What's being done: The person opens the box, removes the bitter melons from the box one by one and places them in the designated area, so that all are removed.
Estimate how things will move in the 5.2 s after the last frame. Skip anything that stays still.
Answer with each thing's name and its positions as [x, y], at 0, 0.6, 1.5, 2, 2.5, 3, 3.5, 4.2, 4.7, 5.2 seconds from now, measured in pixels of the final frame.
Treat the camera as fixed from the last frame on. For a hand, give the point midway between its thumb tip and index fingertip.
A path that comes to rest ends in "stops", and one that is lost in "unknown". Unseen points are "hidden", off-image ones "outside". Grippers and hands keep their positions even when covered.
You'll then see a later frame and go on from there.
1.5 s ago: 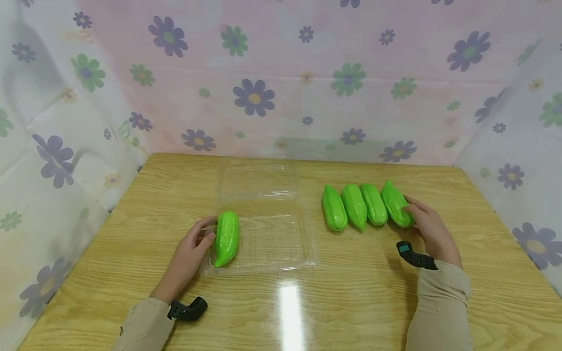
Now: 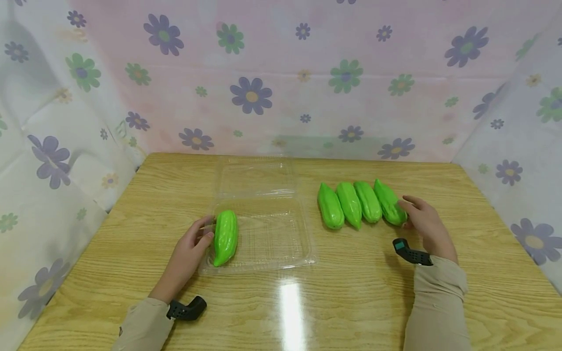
right hand: [411, 197] [410, 185] [346, 176] [311, 186] [283, 198] [260, 210] [245, 217] [239, 218] [234, 222] [235, 221]

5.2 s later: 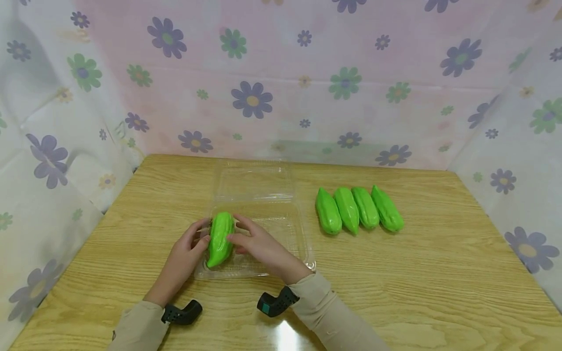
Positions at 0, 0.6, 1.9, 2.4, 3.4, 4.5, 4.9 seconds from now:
green bitter melon: [220, 240] [222, 241] [230, 229] [231, 225] [244, 205] [305, 170] [339, 164]
right hand: [234, 224] [226, 232] [241, 223] [243, 219] [260, 196] [328, 168] [363, 162]

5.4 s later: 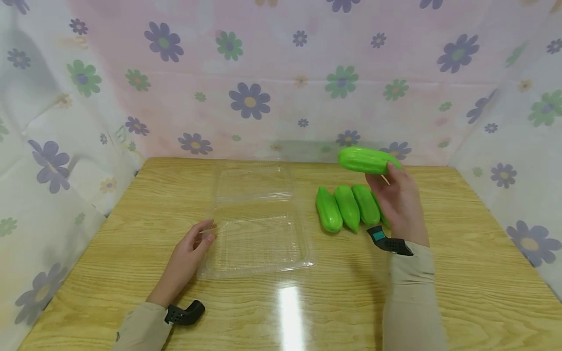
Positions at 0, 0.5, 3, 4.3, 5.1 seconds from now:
green bitter melon: [369, 162] [396, 164] [417, 207] [405, 204] [406, 204]
right hand: [393, 162] [423, 169] [433, 191] [417, 192] unknown

